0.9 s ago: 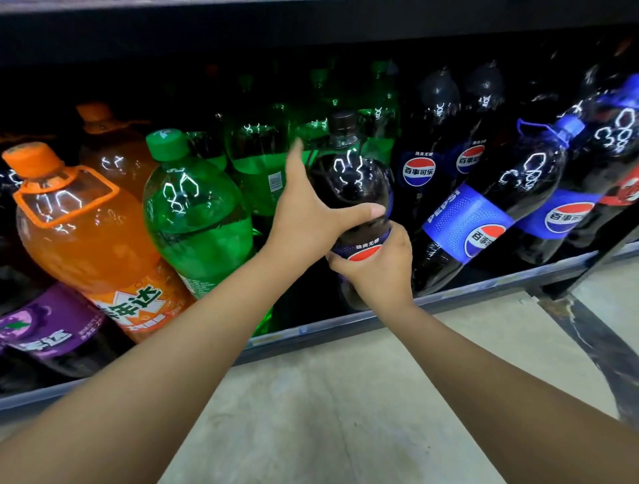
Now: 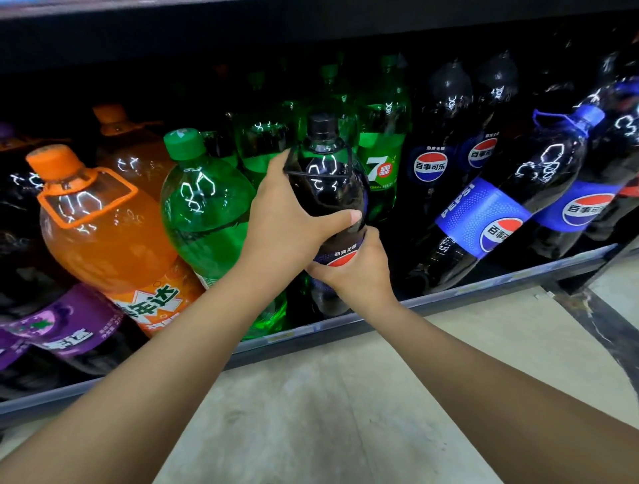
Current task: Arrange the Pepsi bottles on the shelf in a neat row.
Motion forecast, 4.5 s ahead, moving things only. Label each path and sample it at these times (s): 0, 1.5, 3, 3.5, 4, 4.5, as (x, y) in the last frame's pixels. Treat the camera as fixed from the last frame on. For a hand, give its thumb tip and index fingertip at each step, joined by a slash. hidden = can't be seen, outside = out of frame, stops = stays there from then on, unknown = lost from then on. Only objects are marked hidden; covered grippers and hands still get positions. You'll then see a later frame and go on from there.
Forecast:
black-capped Pepsi bottle: (329, 215) (312, 210) (312, 210) (331, 217) (343, 208) (353, 201)
blue-capped Pepsi bottle with blue label: (502, 203) (527, 192) (441, 198) (439, 195) stops
left hand: (356, 214)/(305, 149) (555, 204)/(507, 147) (444, 178)/(426, 84) (380, 224)/(279, 170) (382, 243)/(319, 211) (392, 239)/(326, 203)
right hand: (301, 265)/(345, 231) (447, 237)/(484, 225) (395, 261)/(443, 229) (392, 264)/(439, 237) stops

